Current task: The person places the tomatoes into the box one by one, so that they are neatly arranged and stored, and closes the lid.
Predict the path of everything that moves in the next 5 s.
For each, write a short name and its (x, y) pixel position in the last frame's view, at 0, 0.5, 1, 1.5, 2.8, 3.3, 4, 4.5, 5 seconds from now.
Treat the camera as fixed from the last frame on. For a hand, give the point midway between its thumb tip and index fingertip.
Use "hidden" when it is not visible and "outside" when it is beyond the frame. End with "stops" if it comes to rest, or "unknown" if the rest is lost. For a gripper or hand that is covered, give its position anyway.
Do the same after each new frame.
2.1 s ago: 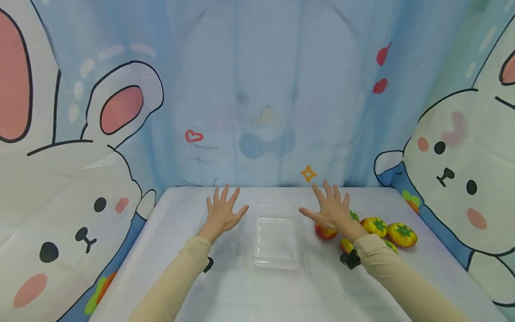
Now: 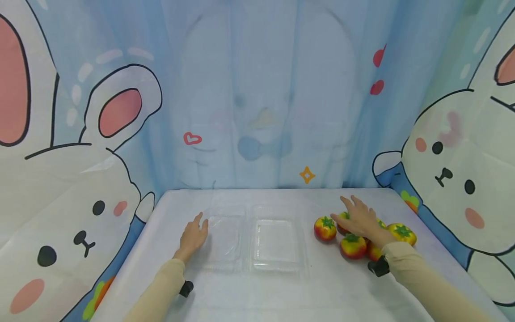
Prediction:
yellow-red tomato: (344, 223) (344, 223) (344, 223) (344, 223) (344, 221) (343, 221) (343, 212) (328, 199) (299, 198)
left hand: (220, 214) (216, 220) (215, 223) stops
right hand: (348, 205) (363, 200) (378, 202) (376, 208) (364, 211) (361, 211) (356, 203) (342, 190) (314, 189)

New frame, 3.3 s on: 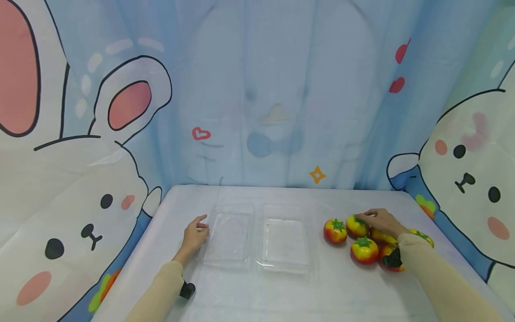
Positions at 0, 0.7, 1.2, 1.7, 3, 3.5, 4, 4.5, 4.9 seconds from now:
yellow-red tomato: (357, 226) (357, 216) (341, 202) (310, 199) (278, 216) stops
right hand: (373, 215) (369, 206) (354, 192) (324, 190) (290, 209) (289, 210) (287, 213) (288, 211) (295, 202)

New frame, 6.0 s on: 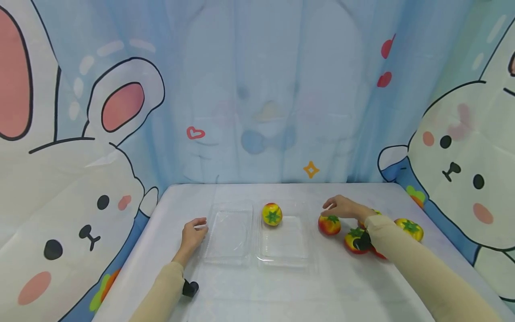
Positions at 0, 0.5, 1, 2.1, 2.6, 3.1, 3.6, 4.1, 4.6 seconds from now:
yellow-red tomato: (329, 224) (329, 221) (329, 220) (329, 195) (310, 191) (285, 207) (275, 219) (275, 226) (274, 230)
right hand: (335, 211) (337, 215) (336, 211) (339, 191) (322, 187) (297, 202) (287, 214) (285, 221) (284, 224)

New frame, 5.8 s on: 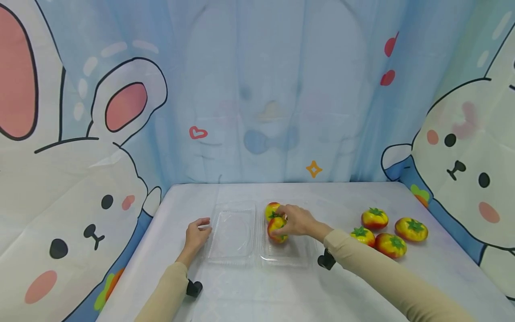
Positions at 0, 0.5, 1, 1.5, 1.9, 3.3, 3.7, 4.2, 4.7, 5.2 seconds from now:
right hand: (287, 222) (293, 214) (310, 203) (337, 202) (355, 205) (366, 227) (365, 230) (363, 227) (364, 227) (360, 221)

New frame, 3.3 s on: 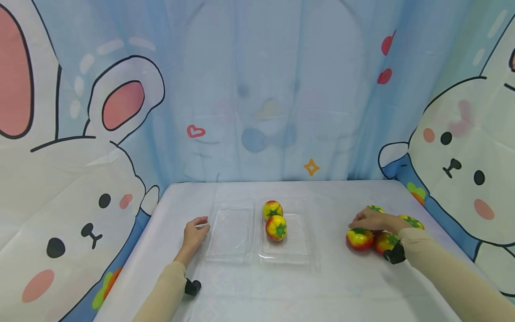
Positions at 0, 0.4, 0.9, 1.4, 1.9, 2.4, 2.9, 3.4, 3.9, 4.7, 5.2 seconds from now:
yellow-red tomato: (360, 239) (360, 239) (358, 238) (356, 236) (351, 229) (312, 215) (287, 227) (281, 232) (278, 240) (277, 243) (277, 245)
right hand: (363, 224) (363, 227) (360, 225) (361, 225) (357, 219) (321, 207) (297, 220) (291, 226) (288, 234) (286, 238) (286, 238)

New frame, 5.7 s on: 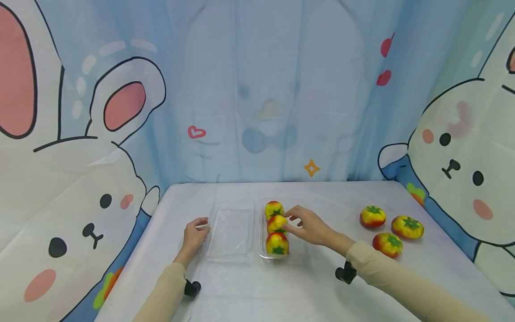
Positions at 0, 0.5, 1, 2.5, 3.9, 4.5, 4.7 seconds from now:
yellow-red tomato: (373, 217) (373, 217) (373, 217) (372, 216) (306, 199) (297, 209) (295, 210)
right hand: (296, 221) (330, 198) (358, 194) (382, 206) (318, 190) (309, 201) (307, 203)

